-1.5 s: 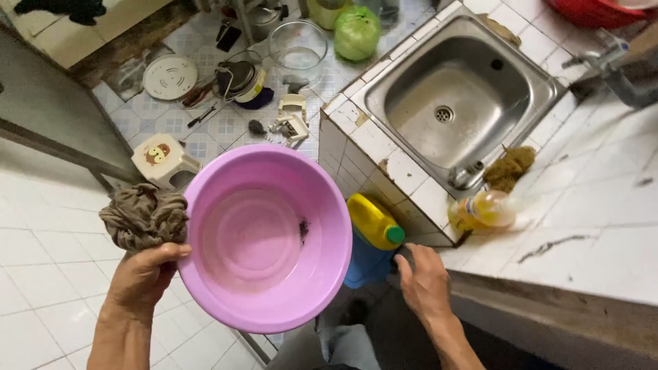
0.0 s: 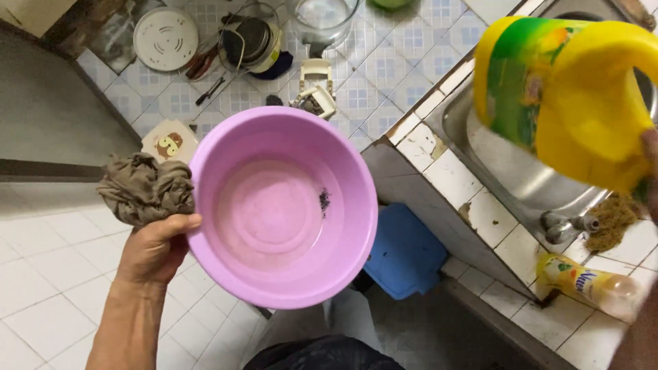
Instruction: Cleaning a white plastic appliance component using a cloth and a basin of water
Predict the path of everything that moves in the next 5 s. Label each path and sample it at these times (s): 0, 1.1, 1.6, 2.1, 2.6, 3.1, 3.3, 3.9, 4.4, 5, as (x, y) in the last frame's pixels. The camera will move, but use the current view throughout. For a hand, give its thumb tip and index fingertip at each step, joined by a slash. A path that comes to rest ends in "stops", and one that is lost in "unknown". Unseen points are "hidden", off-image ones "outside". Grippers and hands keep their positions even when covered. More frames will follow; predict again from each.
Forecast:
pink plastic basin: (282, 208) (336, 233) (348, 237) (343, 228) (309, 206) (268, 197) (265, 192) (266, 177) (267, 175) (307, 182)
crumpled grey-brown cloth: (147, 189) (235, 205) (247, 211) (257, 218) (233, 216) (192, 206) (189, 200) (187, 175) (190, 167) (243, 171)
yellow detergent jug with green cap: (571, 98) (524, 135) stops
left hand: (198, 219)/(196, 185) (278, 234)/(272, 210) (303, 246)/(290, 221) (298, 247)/(288, 217) (270, 241)/(261, 203) (234, 227)/(226, 208) (233, 223)/(223, 202) (231, 202)/(220, 167) (231, 195)/(224, 168) (273, 197)/(270, 164)
right hand: (624, 125)/(625, 101) (385, 240)/(390, 219) (356, 252)/(356, 231) (358, 242)/(355, 248) (385, 224)/(387, 217) (469, 212)/(487, 211) (466, 215)/(488, 212) stops

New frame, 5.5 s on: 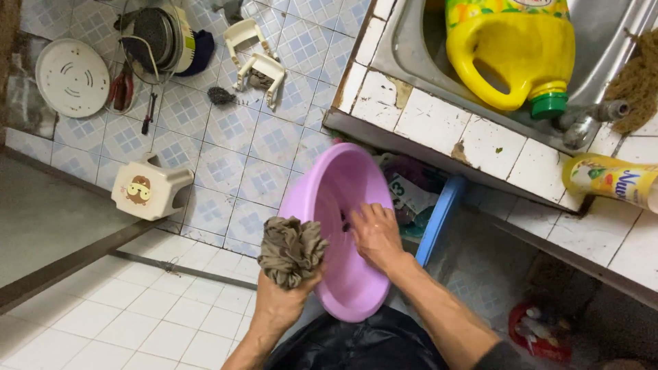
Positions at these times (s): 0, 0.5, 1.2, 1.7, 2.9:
pink plastic basin: (337, 228) (354, 224) (357, 224) (363, 220) (355, 214)
crumpled grey-brown cloth: (292, 251) (310, 266) (327, 276) (343, 274) (337, 258)
left hand: (327, 274)/(308, 233) (344, 278)/(323, 239) (356, 281)/(341, 256) (343, 268)/(349, 256) (351, 266)/(348, 261)
right hand: (357, 231)/(356, 217) (360, 220)/(355, 206) (363, 224)/(357, 211) (372, 229)/(366, 218) (368, 227)/(368, 204)

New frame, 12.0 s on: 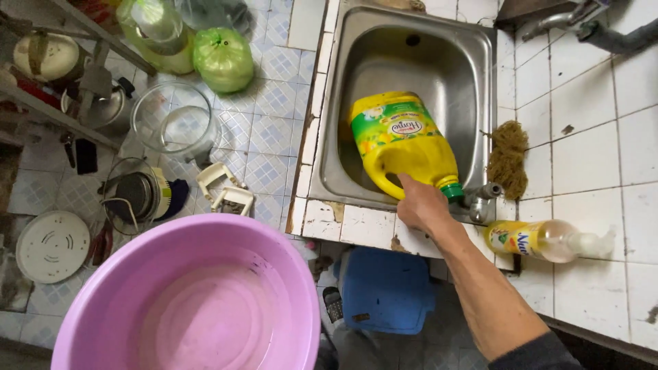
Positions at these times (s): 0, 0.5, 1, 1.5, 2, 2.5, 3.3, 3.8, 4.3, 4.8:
pink plastic basin: hidden hidden (169, 184) (333, 160) (406, 106) (428, 81) (462, 86) (470, 88) (462, 86) (418, 60)
crumpled grey-brown cloth: hidden hidden (11, 224) (187, 147) (312, 72) (353, 49) (369, 52) (373, 49) (374, 50) (318, 3)
yellow detergent jug with green cap: (404, 146) (420, 162) (457, 336) (429, 287) (438, 299) (453, 241) stops
metal tap handle with blue cap: (588, 8) (588, 8) (588, 8) (588, 8) (588, 8) (588, 8) (607, 3) (608, 4) (606, 1) outside
right hand: (406, 203)/(401, 178) (475, 193)/(478, 182) (518, 359)/(508, 329) (424, 309)/(417, 304) (442, 333)/(428, 316) (522, 203)/(526, 197) (584, 9)/(597, 18) (613, 23)/outside outside (495, 88)/(509, 88)

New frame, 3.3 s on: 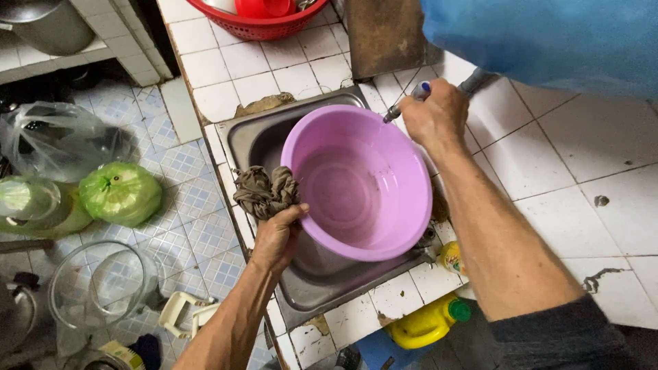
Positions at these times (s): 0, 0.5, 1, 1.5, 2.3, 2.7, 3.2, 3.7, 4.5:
pink plastic basin: (356, 182) (363, 185) (355, 178) (310, 177) (291, 167) (332, 209) (293, 182) (344, 177) (349, 171)
crumpled grey-brown cloth: (266, 191) (268, 192) (269, 183) (199, 187) (306, 171) (433, 264) (206, 182) (251, 177) (253, 172)
metal tap handle with blue cap: (422, 90) (423, 93) (421, 93) (418, 93) (418, 93) (418, 93) (418, 93) (408, 91) (413, 94)
left hand: (313, 210)/(302, 202) (312, 206)/(302, 198) (304, 204)/(301, 204) (246, 199)/(244, 179) (307, 221)/(306, 198) (394, 262)/(383, 253) (250, 201)/(243, 191) (292, 191)/(283, 183) (292, 186)/(285, 185)
right hand: (409, 102)/(421, 98) (433, 111)/(425, 85) (388, 98)/(417, 63) (380, 166)/(390, 153) (351, 186)/(353, 190) (351, 189)/(350, 198) (416, 138)/(431, 132) (401, 87)/(402, 91) (413, 118)/(410, 81)

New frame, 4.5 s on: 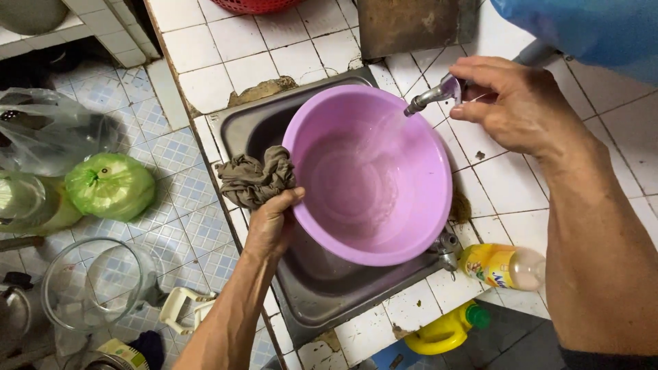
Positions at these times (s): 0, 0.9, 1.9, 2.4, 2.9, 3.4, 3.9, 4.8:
pink plastic basin: (367, 175) (322, 146) (178, 174) (125, 220) (130, 295) (349, 254) (324, 234) (311, 327)
crumpled grey-brown cloth: (256, 178) (304, 173) (18, 276) outside outside outside outside outside
left hand: (302, 193)/(294, 191) (321, 203)/(315, 177) (145, 250)/(106, 200) (23, 325)/outside outside outside outside outside
right hand: (453, 117)/(450, 70) (373, 166)/(374, 162) (465, 116)/(491, 86) (440, 81)/(441, 84) (430, 100)/(452, 66) (377, 284)/(362, 313) (385, 253)/(382, 230) (390, 322)/(406, 302)

